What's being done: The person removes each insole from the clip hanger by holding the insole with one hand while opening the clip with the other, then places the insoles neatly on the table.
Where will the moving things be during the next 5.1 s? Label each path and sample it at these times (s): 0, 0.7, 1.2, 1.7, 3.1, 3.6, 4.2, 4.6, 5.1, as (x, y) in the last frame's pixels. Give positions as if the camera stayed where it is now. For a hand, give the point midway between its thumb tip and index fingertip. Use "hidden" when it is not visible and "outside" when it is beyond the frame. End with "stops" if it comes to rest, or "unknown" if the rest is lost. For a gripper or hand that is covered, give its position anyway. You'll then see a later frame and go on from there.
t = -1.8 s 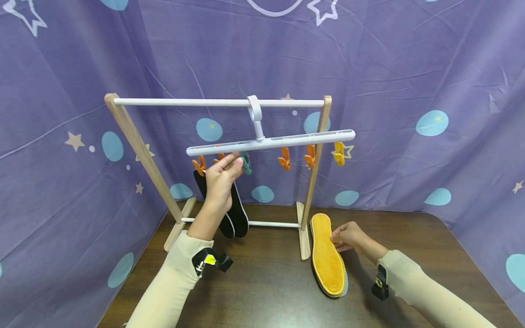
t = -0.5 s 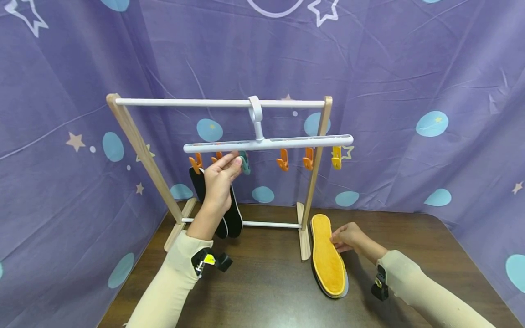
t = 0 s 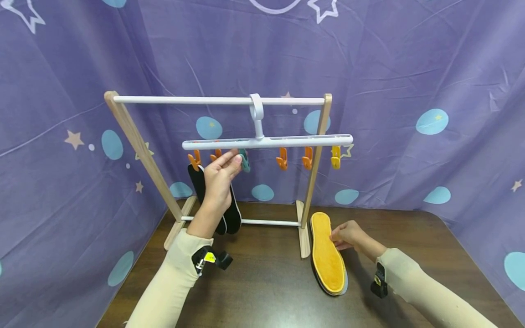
left hand: (234, 153) (235, 154) (235, 155) (234, 156) (215, 154) (215, 157) stops
right hand: (325, 240) (325, 240) (325, 240) (325, 240) (304, 215) (276, 201) (246, 193) (239, 196) (241, 199)

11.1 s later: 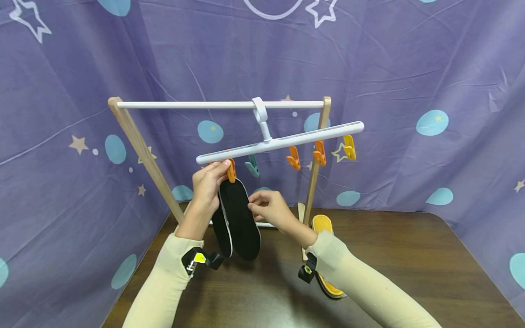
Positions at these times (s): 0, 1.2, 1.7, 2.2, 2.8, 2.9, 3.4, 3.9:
black insole with white edge: (240, 219) (242, 220) (243, 225) (246, 226) (256, 227) (259, 227) (272, 228) (284, 228)
right hand: (242, 205) (243, 206) (245, 209) (248, 211) (258, 212) (261, 212) (275, 213) (287, 213)

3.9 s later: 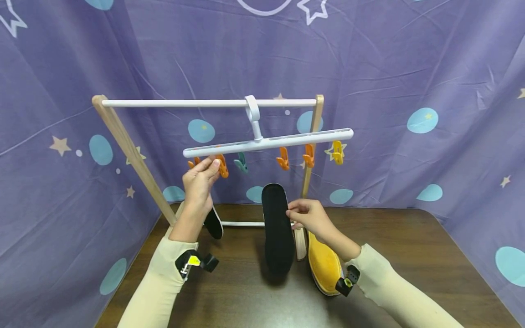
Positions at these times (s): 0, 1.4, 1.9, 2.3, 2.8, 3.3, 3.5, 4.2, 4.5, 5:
black insole with white edge: (278, 228) (313, 233) (320, 232) (323, 234) (324, 238) (323, 241) (323, 243) stops
right hand: (281, 212) (315, 215) (322, 215) (325, 217) (324, 219) (323, 223) (323, 224) (322, 228) stops

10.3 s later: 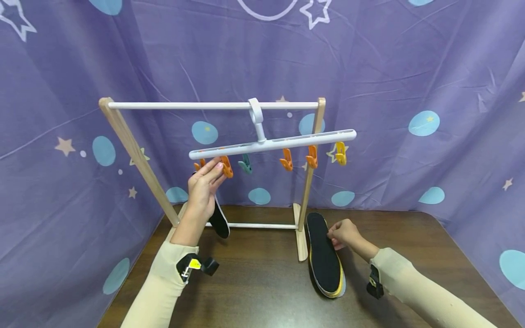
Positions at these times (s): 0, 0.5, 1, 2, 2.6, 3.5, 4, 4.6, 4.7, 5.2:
left hand: (214, 161) (212, 161) (212, 161) (190, 155) (197, 160) (191, 169) stops
right hand: (323, 237) (323, 237) (323, 234) (314, 222) (282, 205) (230, 201) (215, 207) (213, 211) stops

